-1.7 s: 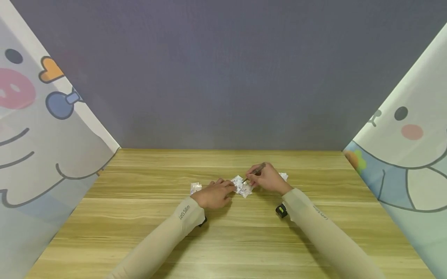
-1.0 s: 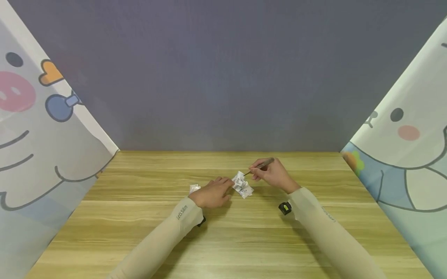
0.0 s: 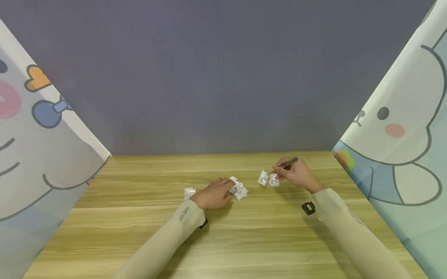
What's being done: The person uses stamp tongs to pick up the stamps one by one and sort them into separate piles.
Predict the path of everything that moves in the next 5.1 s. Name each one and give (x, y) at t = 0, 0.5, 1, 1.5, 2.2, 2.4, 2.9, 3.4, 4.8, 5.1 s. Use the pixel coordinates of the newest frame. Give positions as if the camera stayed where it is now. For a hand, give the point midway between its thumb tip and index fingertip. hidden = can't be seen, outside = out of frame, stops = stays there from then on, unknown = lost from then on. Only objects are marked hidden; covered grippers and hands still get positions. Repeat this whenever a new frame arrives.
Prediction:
metal stamp tongs: (284, 165) (292, 166) (294, 170) (276, 172) (259, 181) (258, 181) (258, 179) (257, 176) (216, 178) (208, 178)
small white stamp: (263, 178) (274, 179) (275, 180) hidden hidden hidden hidden hidden hidden hidden
small white stamp: hidden hidden hidden hidden hidden (239, 189) (239, 189) (238, 188) (200, 194) (194, 194)
left hand: (233, 192) (234, 193) (233, 194) (232, 197) (234, 202) (234, 203) (235, 204) (228, 196) (192, 190) (189, 190)
right hand: (275, 172) (285, 173) (288, 175) (269, 178) (253, 189) (251, 189) (249, 188) (249, 184) (207, 188) (200, 186)

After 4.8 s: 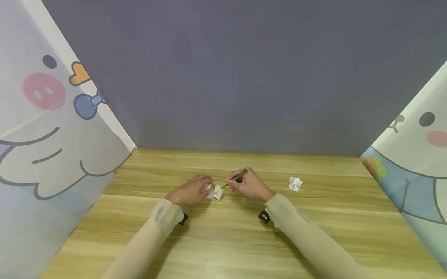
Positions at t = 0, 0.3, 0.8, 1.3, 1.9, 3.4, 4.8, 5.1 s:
metal stamp tongs: (235, 177) (227, 177) (232, 175) (263, 172) (269, 171) (277, 171) (320, 173) (310, 172)
small white stamp: hidden hidden hidden (250, 184) (250, 184) (257, 183) (297, 185) (297, 185)
left hand: (211, 188) (207, 187) (211, 186) (235, 194) (247, 197) (249, 191) stops
right hand: (226, 186) (219, 185) (225, 181) (255, 177) (261, 176) (268, 176) (313, 178) (302, 176)

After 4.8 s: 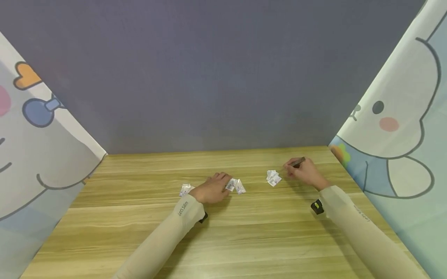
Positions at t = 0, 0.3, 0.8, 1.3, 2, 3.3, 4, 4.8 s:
metal stamp tongs: (293, 164) (284, 164) (259, 170) (249, 173) (245, 174) (246, 171) (227, 173) (207, 176)
small white stamp: hidden hidden (232, 185) (232, 185) (231, 184) (229, 182) (212, 186) (189, 192)
left hand: (231, 187) (230, 189) (231, 194) (228, 195) (228, 197) (218, 184) (198, 184) (180, 186)
right hand: (287, 170) (277, 169) (253, 176) (242, 180) (239, 181) (238, 179) (219, 182) (197, 187)

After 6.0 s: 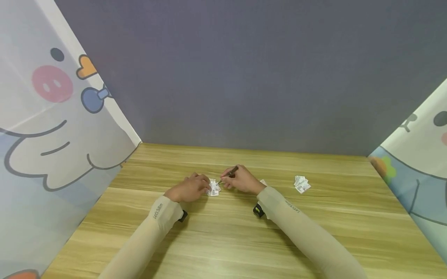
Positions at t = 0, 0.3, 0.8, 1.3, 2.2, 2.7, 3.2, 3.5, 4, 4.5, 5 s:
metal stamp tongs: (228, 174) (229, 174) (228, 175) (230, 175) (278, 167) (311, 172) (322, 174) (310, 176) (292, 181) (275, 181) (276, 180)
small white stamp: (214, 188) (214, 188) (214, 188) (216, 187) (260, 178) (292, 183) (297, 184) (297, 184) hidden hidden hidden
left hand: (207, 193) (208, 194) (208, 194) (209, 193) (234, 186) (249, 190) (246, 189) (254, 195) (256, 198) (252, 200) (252, 203)
right hand: (220, 182) (220, 182) (219, 182) (221, 182) (268, 172) (303, 177) (311, 177) (302, 179) (284, 187) (267, 186) (268, 187)

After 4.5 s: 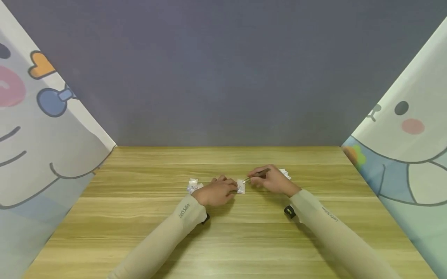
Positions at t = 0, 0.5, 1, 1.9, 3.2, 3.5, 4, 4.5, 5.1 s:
metal stamp tongs: (257, 174) (259, 174) (260, 174) (258, 172) (262, 172) (260, 171) (246, 171) (224, 174) (210, 174)
small white stamp: (241, 186) (241, 186) (241, 186) (241, 186) (242, 183) (241, 182) (230, 184) (210, 188) (195, 189)
left hand: (236, 196) (237, 198) (237, 199) (237, 198) (233, 188) (228, 187) (214, 185) (195, 184) (184, 187)
right hand: (250, 180) (251, 181) (252, 182) (250, 179) (254, 178) (251, 178) (237, 179) (216, 182) (201, 185)

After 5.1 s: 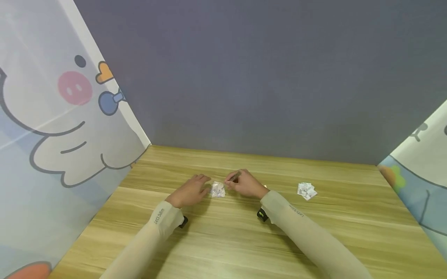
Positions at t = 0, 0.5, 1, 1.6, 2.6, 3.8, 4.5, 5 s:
metal stamp tongs: (234, 177) (254, 174) (280, 179) (281, 182) (280, 182) (263, 178) (239, 180) (237, 179)
small white stamp: (265, 194) (265, 194) (265, 194) (265, 194) (266, 192) (248, 189) (223, 190) (222, 192)
left hand: (209, 187) (223, 188) (252, 198) (259, 202) (259, 203) (231, 184) (215, 182) (214, 180)
right hand: (224, 187) (246, 180) (273, 182) (273, 187) (271, 186) (254, 185) (229, 187) (229, 185)

